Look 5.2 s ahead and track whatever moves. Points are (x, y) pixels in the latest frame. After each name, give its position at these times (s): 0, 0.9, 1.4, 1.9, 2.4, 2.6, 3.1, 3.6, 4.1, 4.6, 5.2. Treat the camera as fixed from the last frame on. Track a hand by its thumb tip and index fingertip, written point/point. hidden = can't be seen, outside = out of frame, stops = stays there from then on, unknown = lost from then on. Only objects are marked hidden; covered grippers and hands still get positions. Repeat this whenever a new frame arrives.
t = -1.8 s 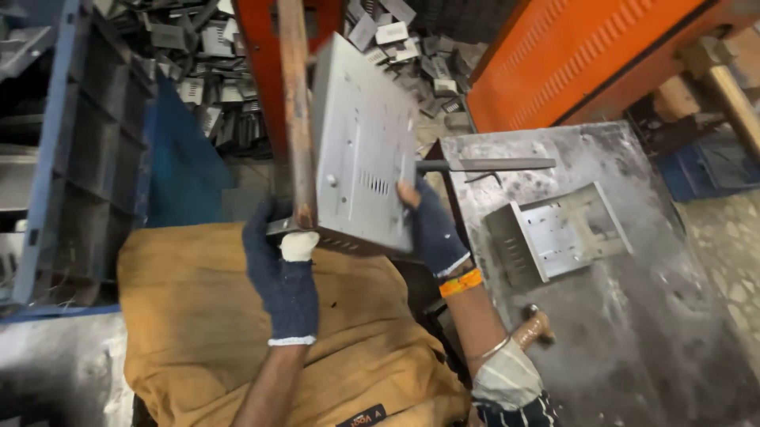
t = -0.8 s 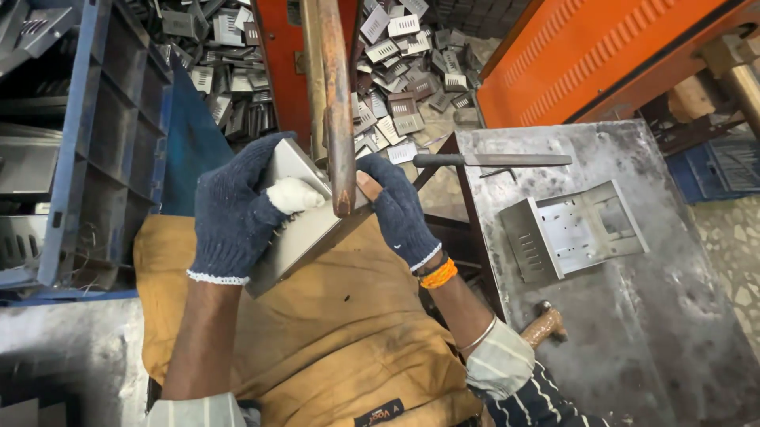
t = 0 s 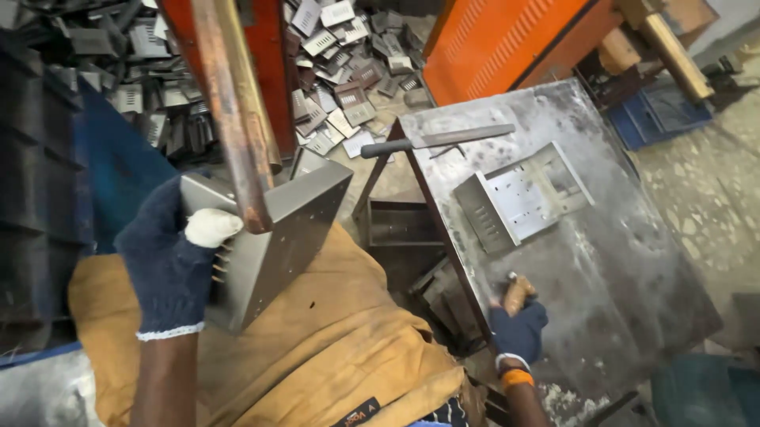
folded sheet-metal enclosure with vents: (271, 237) (246, 259) (286, 223) (314, 246) (319, 205) (334, 181) (347, 185) (353, 190) (354, 180) stops
small hammer with brown handle: (515, 297) (325, 260) (419, 213) (464, 212) stops
left hand: (229, 210)/(205, 189) (211, 205)/(211, 218) (206, 199)/(205, 200) (213, 194)/(215, 202) (252, 198)/(222, 161) (257, 211)/(214, 145) (250, 237)/(212, 173) (246, 212)/(219, 161) (255, 237)/(232, 164) (264, 245)/(236, 149) (267, 247)/(231, 162)
right hand: (491, 300)/(523, 300) (323, 260)/(322, 249) (405, 221)/(421, 189) (439, 186)/(446, 165) (285, 158)/(320, 186) (279, 158)/(321, 181) (284, 173)/(322, 193) (287, 172)/(325, 192) (284, 169)/(324, 193) (286, 171)/(326, 195) (283, 177)/(326, 199)

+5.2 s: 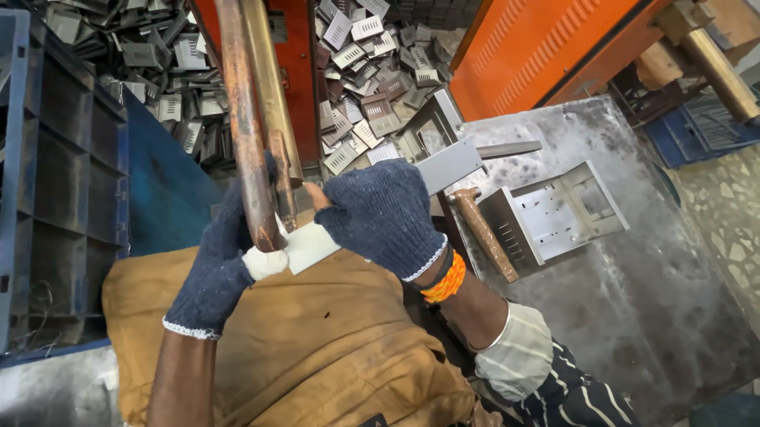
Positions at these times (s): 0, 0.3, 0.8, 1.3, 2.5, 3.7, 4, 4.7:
folded sheet-metal enclosure with vents: (380, 199) (378, 200) (368, 200) (366, 186) (375, 193) (343, 302) (182, 263) (170, 206)
left hand: (287, 257)/(259, 173) (288, 255)/(257, 175) (278, 256)/(253, 163) (272, 220)/(249, 153) (231, 215)/(262, 180) (265, 308)/(274, 311) (273, 263)/(246, 259) (274, 209)/(234, 214)
right hand: (306, 191)/(347, 215) (304, 194)/(347, 214) (299, 199)/(336, 215) (297, 190)/(321, 197) (308, 208)/(343, 215) (459, 273)/(445, 258) (344, 266)/(334, 211) (307, 254)/(313, 183)

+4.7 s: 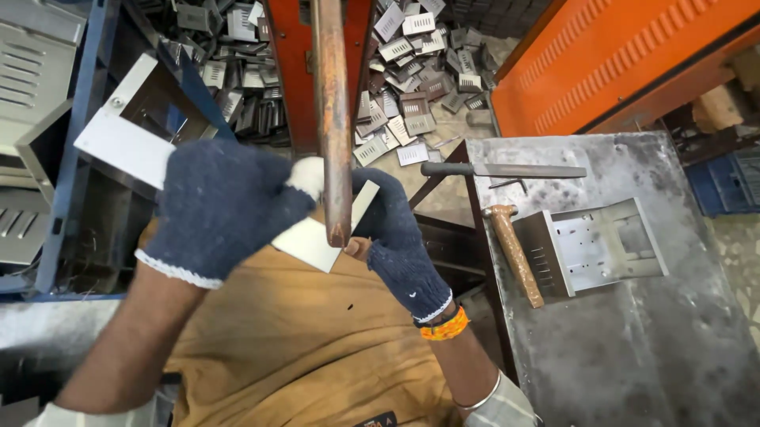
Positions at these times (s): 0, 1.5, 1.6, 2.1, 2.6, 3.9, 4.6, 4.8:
folded sheet-metal enclosure with vents: (220, 178) (254, 139) (252, 143) (229, 172) (307, 298) hidden outside outside
left hand: (319, 196)/(278, 195) (332, 156)/(295, 145) (331, 158)/(295, 146) (306, 180)/(277, 180) (386, 288)/(358, 295) (96, 354)/(51, 336) outside outside
right hand: (344, 246)/(359, 176) (364, 189)/(368, 150) (363, 192)/(366, 151) (348, 234)/(353, 184) (458, 291)/(416, 240) (232, 387)/(236, 369) outside outside

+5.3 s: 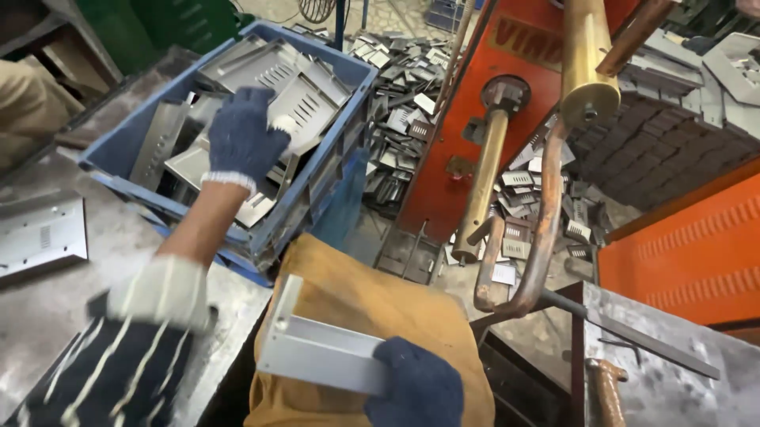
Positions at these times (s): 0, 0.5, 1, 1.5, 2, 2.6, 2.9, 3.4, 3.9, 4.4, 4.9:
folded sheet-metal chassis with holes: (327, 353) (357, 326) (374, 282) (722, 347) (546, 307) (521, 325) (524, 326) (529, 325) (535, 310) (548, 253) (542, 243)
small louvered metal panel: (299, 109) (255, 94) (206, 276) (301, 293) (336, 285) (403, 332) (410, 324) (417, 318) (420, 314) (436, 259) (436, 249)
left hand: (282, 129)/(278, 98) (237, 92)/(224, 80) (166, 260)/(191, 226) (267, 300)/(332, 267) (342, 281)/(388, 292) (386, 305)/(410, 345) (394, 300)/(431, 307) (406, 298)/(440, 301) (449, 376)/(413, 289) (480, 352)/(438, 237) (480, 332)/(443, 231)
right hand: (380, 391)/(381, 353) (394, 374)/(413, 338) (392, 347)/(416, 328) outside/(604, 405) (566, 350)/(543, 311) (499, 377)/(512, 351) (499, 382)/(504, 354) (502, 385)/(514, 359) (519, 371)/(523, 334) (531, 306)/(541, 277) (525, 291)/(528, 273)

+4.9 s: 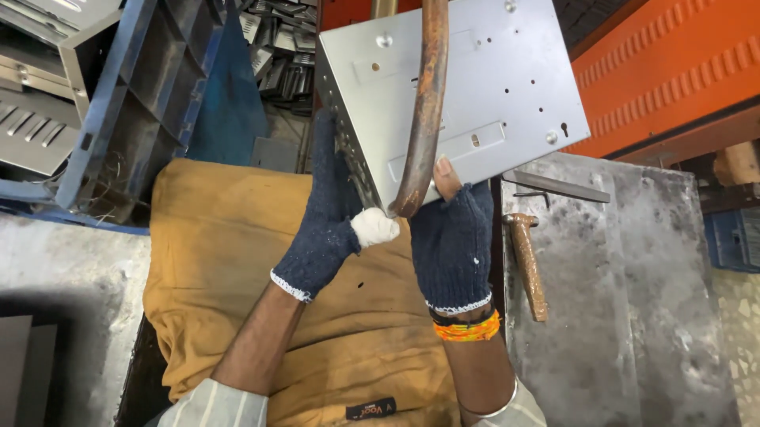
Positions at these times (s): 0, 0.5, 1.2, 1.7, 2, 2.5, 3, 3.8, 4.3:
folded sheet-metal chassis with holes: (454, 101) (456, 102) (454, 116) (475, 124) (446, 145) (432, 141) (457, 123) (463, 121) (469, 117)
small louvered metal panel: (348, 142) (350, 143) (339, 150) (365, 188) (381, 212) (408, 253) (432, 243) hidden hidden
left hand: (398, 229)/(333, 115) (396, 225)/(335, 113) (394, 239)/(330, 119) (325, 189)/(338, 123) (278, 179)/(303, 146) (332, 227)/(338, 173) (357, 214)/(368, 192) (353, 219)/(370, 199) (389, 238)/(380, 197)
right hand: (442, 168)/(444, 146) (442, 173)/(436, 155) (433, 191)/(425, 188) (446, 203)/(467, 160) (461, 235)/(463, 169) (488, 177)/(466, 152) (486, 173)/(487, 129) (492, 174)/(506, 116) (509, 159)/(499, 121)

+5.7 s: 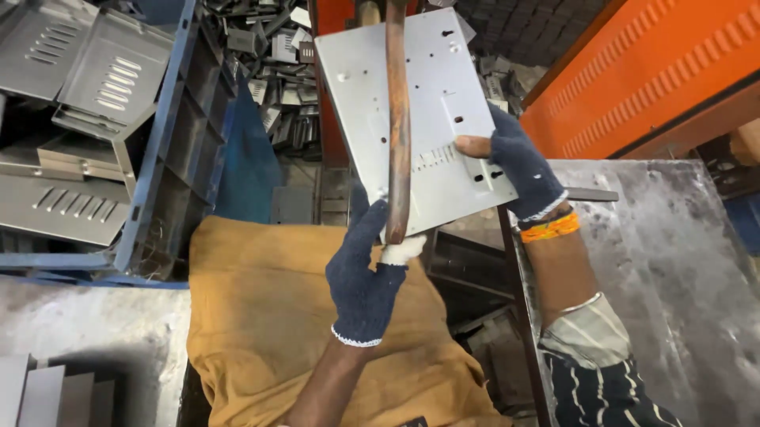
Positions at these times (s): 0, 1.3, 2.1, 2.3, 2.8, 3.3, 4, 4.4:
folded sheet-metal chassis with holes: (416, 125) (376, 144) (419, 233) (448, 186) (471, 178) (464, 183) (455, 180) (398, 249)
small louvered metal panel: hidden hidden (365, 240) (365, 202) (370, 208) (364, 212) (361, 222) (357, 310)
left hand: (416, 244)/(383, 203) (328, 238)/(303, 197) (353, 200)/(348, 176) (381, 224)/(352, 158) (395, 243)/(359, 155) (394, 250)/(362, 164) (341, 183)/(348, 153) (301, 237)/(322, 223)
right hand: (462, 141)/(451, 111) (418, 165)/(423, 133) (416, 189)/(435, 214) (432, 171)/(436, 168) (419, 175)/(444, 194) (418, 194)/(443, 203) (416, 191)/(432, 196) (437, 252)/(440, 277)

